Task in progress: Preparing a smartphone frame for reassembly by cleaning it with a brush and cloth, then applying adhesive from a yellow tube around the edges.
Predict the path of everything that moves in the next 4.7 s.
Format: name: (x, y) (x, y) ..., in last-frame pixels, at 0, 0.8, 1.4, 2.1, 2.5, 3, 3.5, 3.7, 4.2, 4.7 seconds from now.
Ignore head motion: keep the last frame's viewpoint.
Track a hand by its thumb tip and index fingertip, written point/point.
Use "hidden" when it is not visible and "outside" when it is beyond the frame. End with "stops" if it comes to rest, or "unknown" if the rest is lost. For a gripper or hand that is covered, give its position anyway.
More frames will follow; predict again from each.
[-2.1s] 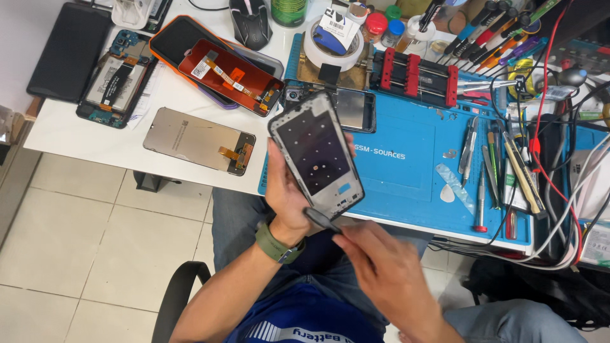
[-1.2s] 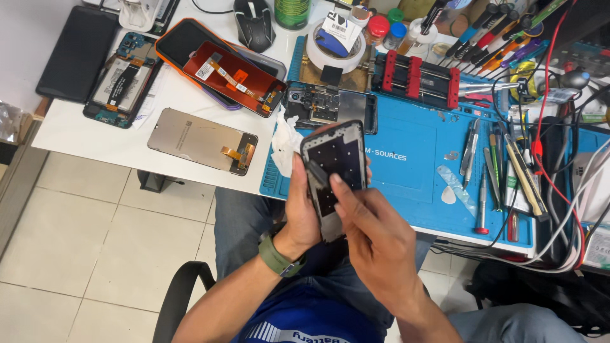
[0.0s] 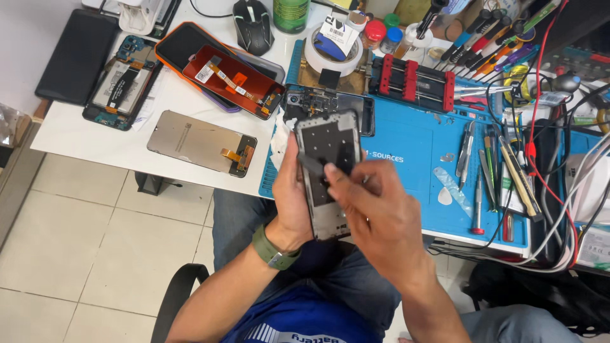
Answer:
curved metal tweezers: hidden hidden hidden hidden hidden hidden (394, 209) (385, 202) (372, 205) (373, 205)
left hand: (289, 141)/(331, 139) (309, 118)/(362, 143) (225, 167)/(283, 121) (277, 129)/(343, 124) (295, 127)/(359, 122) (318, 120)/(379, 126) (317, 131)/(369, 131) (301, 139)/(351, 130) (295, 146)/(346, 131) (294, 147)/(346, 131)
right hand: (340, 197)/(330, 176) (348, 253)/(340, 246) (342, 248)/(344, 233) (498, 170)/(510, 150) (469, 150)/(479, 149) (485, 125)/(492, 130) (393, 224)/(392, 193) (378, 219)/(380, 208) (363, 214)/(366, 218) (362, 214)/(366, 219)

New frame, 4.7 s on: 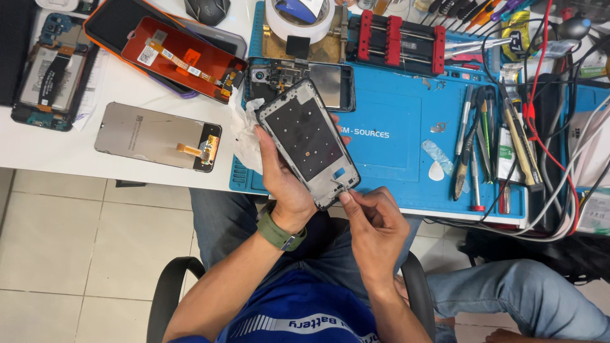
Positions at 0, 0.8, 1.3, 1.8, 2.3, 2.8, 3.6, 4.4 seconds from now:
curved metal tweezers: (353, 195) (351, 192) (351, 191) (382, 186) (459, 142) stops
crumpled white cloth: (245, 131) (245, 131) (245, 131) (245, 131) (245, 131) (245, 131) (251, 138) (276, 165)
left hand: (258, 136)/(317, 111) (258, 138)/(318, 112) (258, 139)/(319, 112) (273, 126)/(338, 117) (297, 112)/(356, 122) (291, 117)/(348, 129) (117, 154)/(196, 131) (194, 165)/(247, 161)
right hand: (345, 202)/(349, 207) (346, 202)/(351, 209) (345, 201)/(351, 211) (373, 197)/(377, 197) (360, 216)/(369, 175) (322, 242)/(327, 208) (256, 173)/(288, 128) (288, 180)/(286, 168)

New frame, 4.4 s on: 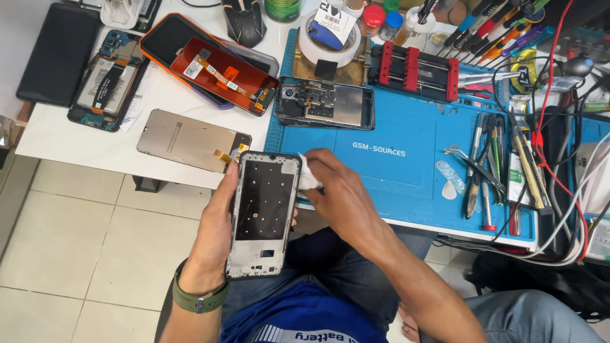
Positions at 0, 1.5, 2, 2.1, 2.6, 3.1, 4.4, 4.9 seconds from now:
crumpled white cloth: (308, 174) hidden hidden hidden (374, 34) (374, 200) (394, 221) (369, 239)
left hand: (234, 171)/(277, 171) (302, 139)/(356, 133) (318, 128)/(367, 124) (319, 128)/(368, 124) (304, 125)/(358, 120) (316, 144)/(380, 144) (325, 206)/(371, 165) (331, 203)/(378, 166)

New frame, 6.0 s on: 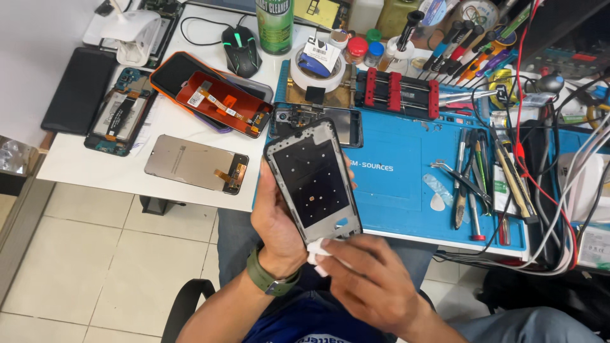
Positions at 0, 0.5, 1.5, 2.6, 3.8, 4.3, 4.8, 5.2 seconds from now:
crumpled white cloth: (318, 255) (339, 228) (327, 250) (334, 205) (334, 210) (340, 183) (350, 160) (364, 166)
left hand: (266, 168)/(338, 152) (240, 187)/(291, 145) (217, 206)/(253, 149) (227, 207)/(261, 156) (256, 202)/(279, 171) (284, 209)/(306, 188) (300, 201)/(327, 191) (299, 207)/(318, 198)
right hand: (332, 273)/(324, 258) (346, 246)/(340, 234) (332, 266)/(329, 252) (345, 217)/(336, 202) (341, 217)/(335, 199) (347, 206)/(345, 188) (358, 177)/(359, 163) (369, 186)/(369, 170)

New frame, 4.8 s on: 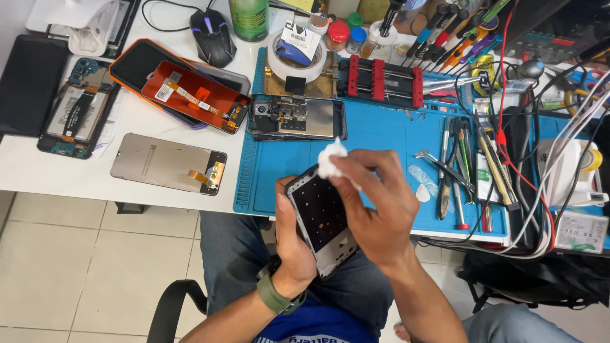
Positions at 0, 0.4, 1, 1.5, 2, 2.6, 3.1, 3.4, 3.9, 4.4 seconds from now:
crumpled white cloth: (332, 159) (347, 165) (329, 188) (377, 168) (338, 176) (336, 217) (316, 235) (350, 212) (310, 256) (312, 260)
left hand: (280, 204)/(309, 190) (279, 211)/(300, 199) (281, 225)/(294, 205) (273, 202)/(326, 186) (263, 181)/(294, 159) (243, 172)/(282, 139) (242, 174)/(292, 138) (240, 170)/(300, 140) (308, 133)/(360, 152) (306, 142)/(357, 153)
right hand: (341, 177)/(341, 162) (352, 186)/(351, 169) (336, 192)/(331, 178) (378, 181)/(377, 163) (339, 189)/(334, 174) (336, 231)/(335, 221) (328, 246)/(322, 229) (355, 229)/(353, 213) (329, 269)/(313, 256) (334, 270)/(318, 261)

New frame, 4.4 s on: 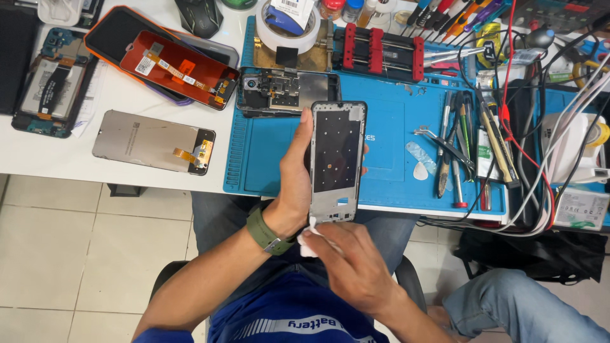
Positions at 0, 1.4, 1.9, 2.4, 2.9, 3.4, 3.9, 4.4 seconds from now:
crumpled white cloth: (309, 240) hidden outside (290, 172) (306, 209) (296, 217) (355, 205) (374, 148)
left hand: (303, 117)/(357, 128) (265, 134)/(320, 123) (262, 114)/(326, 107) (266, 127)/(330, 124) (271, 137)/(333, 127) (240, 115)/(308, 105) (249, 116)/(316, 116) (293, 154)/(327, 149)

